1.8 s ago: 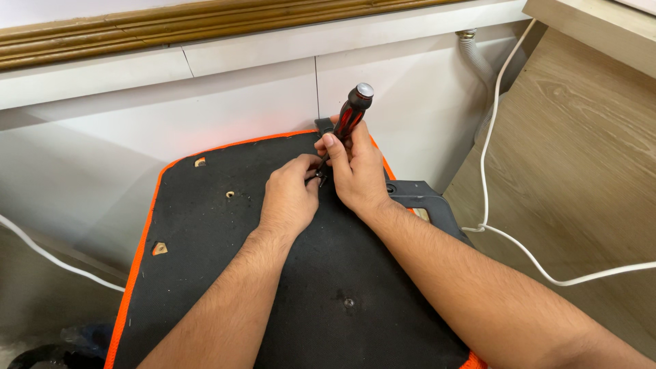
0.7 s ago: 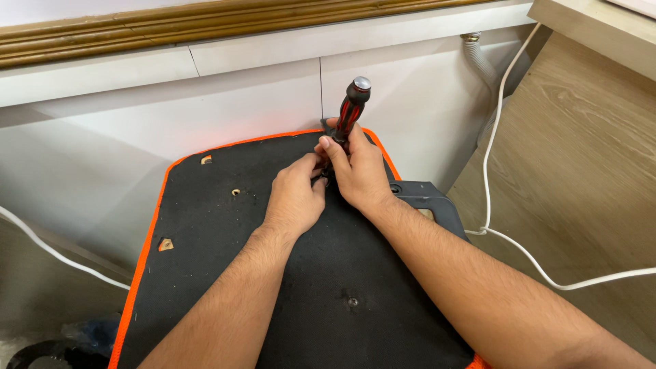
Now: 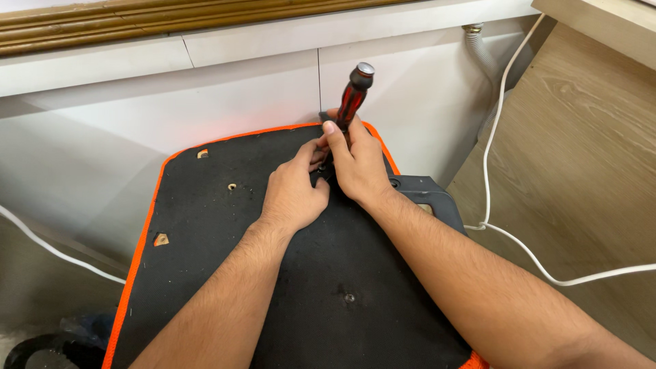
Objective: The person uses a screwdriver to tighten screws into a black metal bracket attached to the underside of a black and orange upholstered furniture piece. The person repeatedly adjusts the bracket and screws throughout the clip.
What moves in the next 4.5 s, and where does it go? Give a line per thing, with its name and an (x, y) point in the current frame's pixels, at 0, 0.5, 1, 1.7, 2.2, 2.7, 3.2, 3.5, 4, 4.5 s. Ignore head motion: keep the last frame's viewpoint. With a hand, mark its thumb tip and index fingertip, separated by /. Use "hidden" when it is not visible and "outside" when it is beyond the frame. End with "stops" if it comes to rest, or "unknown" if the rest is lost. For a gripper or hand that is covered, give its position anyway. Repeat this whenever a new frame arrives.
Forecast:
red and black screwdriver: (348, 105) (349, 108) (347, 105) (351, 107) (337, 110) (342, 109) (337, 114) (327, 110) (317, 114) (322, 119)
black metal bracket: (326, 117) (325, 119) (325, 117) (328, 119) (325, 118) (327, 118) (327, 120) (341, 120) stops
left hand: (322, 182)/(321, 143) (325, 183)/(323, 141) (327, 183)/(324, 144) (328, 184)/(325, 154) (327, 177)/(325, 159) (331, 173)/(329, 153) (325, 160)/(328, 160) (322, 157)/(325, 159) (320, 159)/(322, 161) (321, 163)/(321, 163)
right hand: (330, 127)/(329, 117) (328, 130)/(331, 117) (327, 128)/(330, 116) (335, 127)/(333, 105) (319, 137)/(326, 130) (318, 136)/(339, 146) (317, 145)/(328, 145) (317, 145)/(319, 139) (316, 149)/(323, 145) (313, 150)/(326, 154)

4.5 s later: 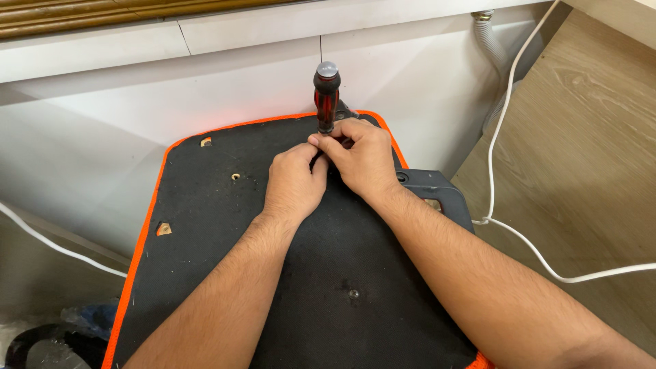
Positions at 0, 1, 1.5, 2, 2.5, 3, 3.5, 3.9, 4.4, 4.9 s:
red and black screwdriver: (326, 108) (329, 104) (334, 108) (346, 106) (338, 101) (341, 106) (341, 105) (354, 96) stops
black metal bracket: (343, 110) (343, 110) (326, 107) (330, 109) (328, 107) (330, 108) (329, 109) (334, 109) stops
left hand: (325, 153)/(325, 154) (325, 154)/(326, 158) (322, 154)/(323, 156) (331, 161)/(327, 144) (324, 164)/(327, 142) (323, 160)/(323, 142) (325, 155)/(321, 143) (328, 159)/(324, 143) (327, 162)/(321, 143) (324, 171)/(319, 159)
right hand: (316, 140)/(330, 144) (319, 137)/(332, 141) (317, 137)/(331, 141) (318, 136)/(333, 137) (324, 132)/(335, 135) (325, 133)/(336, 132) (324, 131)/(339, 135) (332, 125)/(341, 129) stops

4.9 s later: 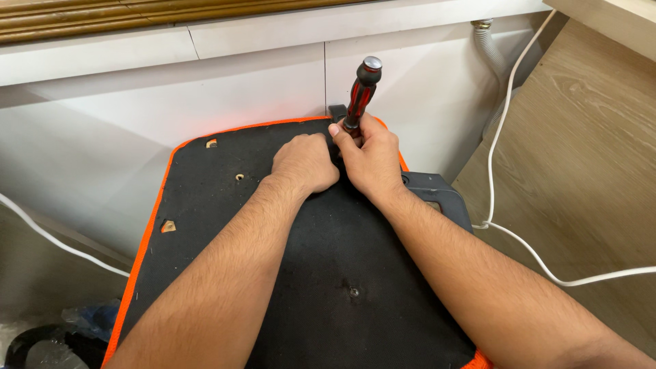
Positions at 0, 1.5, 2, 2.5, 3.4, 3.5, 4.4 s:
red and black screwdriver: (359, 101) (367, 104) (371, 106) stops
left hand: (326, 173)/(321, 161) (334, 162)/(326, 160) (332, 171)/(320, 154) (331, 171)/(320, 151) (330, 166)/(326, 166) (332, 165)/(326, 169) (340, 155)/(327, 168)

